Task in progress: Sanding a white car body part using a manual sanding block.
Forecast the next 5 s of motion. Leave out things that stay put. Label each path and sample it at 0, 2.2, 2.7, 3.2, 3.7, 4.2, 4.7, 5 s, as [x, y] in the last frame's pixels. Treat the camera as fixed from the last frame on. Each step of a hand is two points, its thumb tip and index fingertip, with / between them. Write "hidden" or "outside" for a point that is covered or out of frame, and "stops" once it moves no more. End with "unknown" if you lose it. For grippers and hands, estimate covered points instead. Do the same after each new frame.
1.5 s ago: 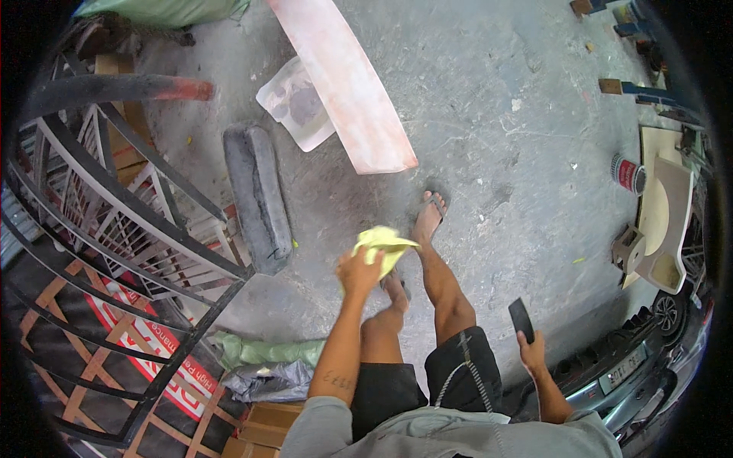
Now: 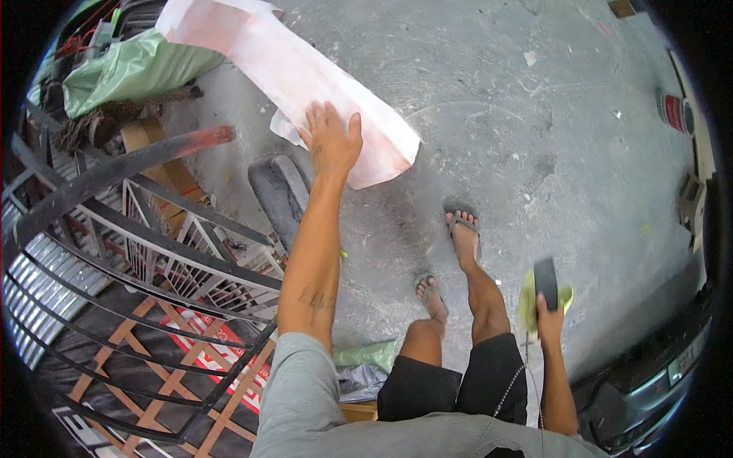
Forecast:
yellow cloth: [531, 305] hidden [283, 116] [284, 116] [280, 106] [278, 109] [276, 95] [279, 107]
sanding block with dark sandpaper: [546, 284] [431, 190] [436, 239] [407, 171] [413, 170] [474, 237] [430, 191] [458, 218]
right hand: [540, 297]/[541, 299] [426, 221]/[431, 199] [433, 254]/[434, 232] [429, 205]/[409, 177] [428, 209]/[416, 183] [471, 259]/[470, 240] [434, 219]/[425, 198] [456, 242]/[454, 223]

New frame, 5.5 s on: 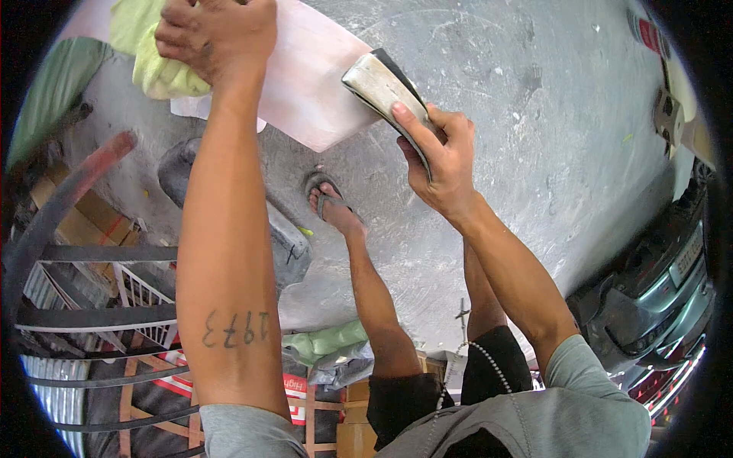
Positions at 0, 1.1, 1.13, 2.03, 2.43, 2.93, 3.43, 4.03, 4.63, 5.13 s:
yellow cloth: [151, 55] outside outside outside [154, 18] [158, 19] outside [168, 7] outside outside
sanding block with dark sandpaper: [389, 103] [394, 178] [389, 181] [399, 179] [415, 97] [403, 138] [486, 88] [423, 120] [469, 236] [354, 75]
left hand: outside [243, 5]/[224, 4] [245, 4]/[226, 3] outside outside outside outside outside outside outside
right hand: [417, 151]/[404, 119] [384, 178]/[386, 179] [376, 182]/[380, 184] [378, 202]/[395, 178] [398, 158]/[398, 114] [403, 155]/[401, 114] [471, 105]/[467, 72] [429, 150]/[406, 103] [466, 255]/[468, 233] [385, 156]/[371, 104]

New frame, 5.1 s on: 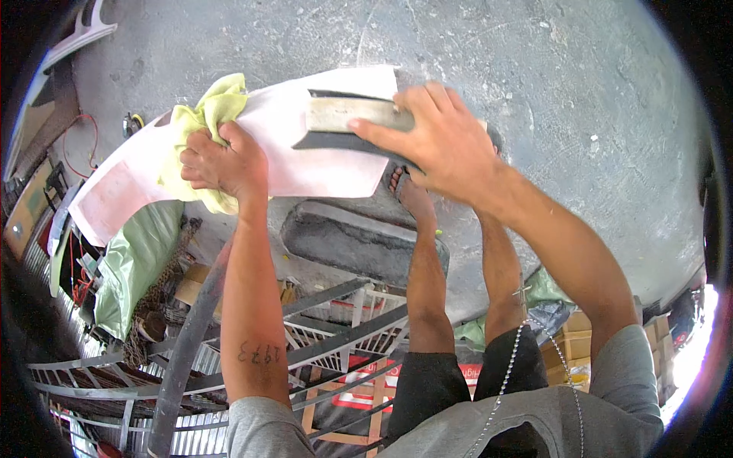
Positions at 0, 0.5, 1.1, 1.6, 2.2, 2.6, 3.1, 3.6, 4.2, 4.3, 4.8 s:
yellow cloth: [204, 132] [207, 131] [217, 131] [318, 118] [218, 126] [219, 127] [220, 130] [208, 127] [212, 145] [212, 145] [201, 136]
sanding block with dark sandpaper: [355, 120] [373, 130] [589, 311] [503, 206] [413, 176] [410, 139] [381, 141] [569, 292] [501, 165] [455, 160] [379, 140]
left hand: [227, 128]/[210, 136] [228, 131]/[212, 140] [230, 133]/[222, 140] [358, 126]/[340, 131] [230, 112]/[210, 121] [234, 109]/[215, 112] [227, 113]/[209, 118] [261, 123]/[208, 106] [403, 170]/[395, 149] [294, 145]/[271, 127] [259, 134]/[245, 112]
right hand: [430, 163]/[381, 137] [449, 157]/[402, 144] [477, 149]/[478, 141] [511, 238]/[514, 225] [433, 210]/[413, 174] [445, 164]/[393, 142] [446, 165]/[400, 150] [571, 311]/[575, 298] [526, 195]/[517, 166] [493, 185]/[465, 158] [440, 158]/[388, 144]

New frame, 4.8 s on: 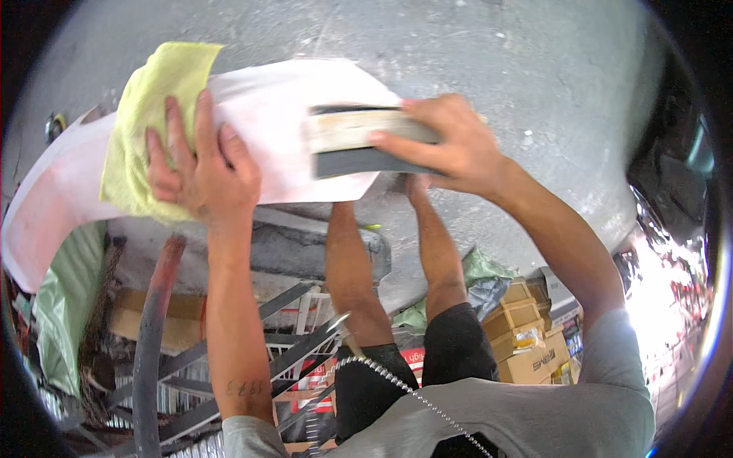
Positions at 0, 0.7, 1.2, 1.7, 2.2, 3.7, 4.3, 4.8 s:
yellow cloth: [155, 126] [173, 139] [151, 126] [150, 129] [151, 120] [167, 125] stops
sanding block with dark sandpaper: [366, 137] [516, 277] [433, 174] [411, 138] [381, 125] [479, 270] [485, 263] [491, 234]
white and pink car body panel: [229, 135] [229, 135] [229, 135] [229, 135] [229, 135] [229, 135] [229, 135] [272, 124]
left hand: [227, 126]/[212, 97] [455, 168]/[434, 126] [219, 123]/[198, 88] [210, 117]/[194, 98] [208, 119]/[193, 101] [375, 92]/[350, 84] [381, 110]/[360, 94] [361, 85]/[339, 72]
right hand: [424, 158]/[385, 143] [522, 292]/[524, 282] [467, 196]/[446, 182] [440, 152]/[406, 147] [428, 150]/[391, 139] [481, 281]/[483, 276] [488, 275]/[488, 268] [492, 246]/[487, 242]

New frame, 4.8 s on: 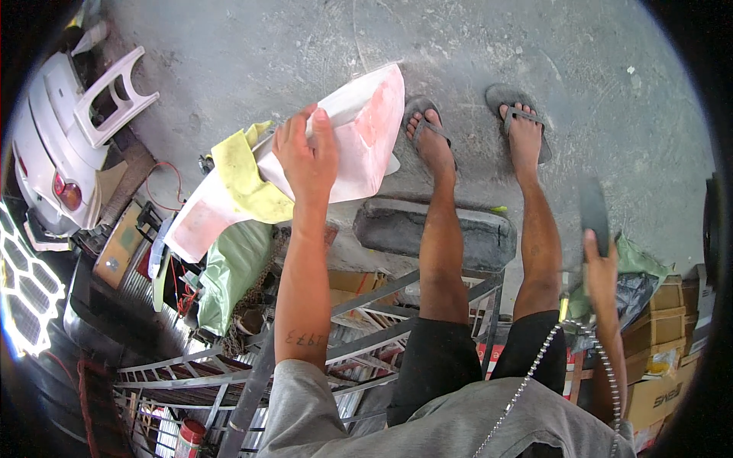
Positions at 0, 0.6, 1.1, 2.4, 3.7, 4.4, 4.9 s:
sanding block with dark sandpaper: [594, 218] [390, 121] [399, 128] [398, 119] [382, 118] [407, 91] [395, 84]
white and pink car body panel: [298, 160] [302, 162] [302, 160] [299, 158] [321, 155] [331, 147] [321, 147]
left hand: [333, 115]/[324, 109] [335, 108]/[339, 122] [343, 108]/[348, 123] [336, 112]/[341, 124] [316, 110]/[326, 118] [316, 112]/[326, 106] [329, 118]/[337, 106]
right hand: [590, 233]/[594, 228] [377, 125]/[386, 124] [380, 127]/[393, 121] [394, 152]/[406, 128] [368, 151]/[382, 128] [403, 109]/[409, 110] [387, 98]/[387, 101]

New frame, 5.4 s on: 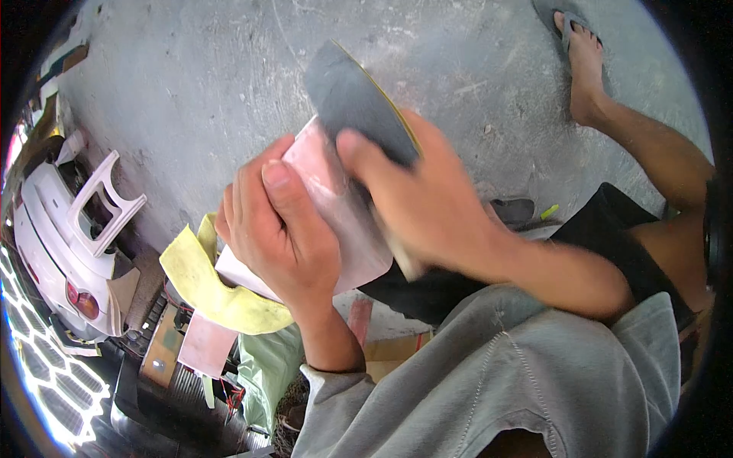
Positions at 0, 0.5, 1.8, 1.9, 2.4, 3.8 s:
sanding block with dark sandpaper: [361, 120] [363, 111] [340, 125] [346, 99] [360, 56] [361, 95]
white and pink car body panel: [304, 229] [302, 227] [297, 244] [302, 244] [316, 225] [331, 165]
left hand: [274, 159]/[291, 143] [269, 160]/[290, 140] [266, 148]/[283, 140] [268, 151]/[289, 140] [270, 152]/[287, 138] [254, 194]/[273, 170]
right hand: [354, 124]/[360, 139] [358, 128]/[364, 145] [351, 135]/[356, 131] [351, 122]/[352, 113] [373, 86]/[377, 92] [361, 110]/[368, 110]

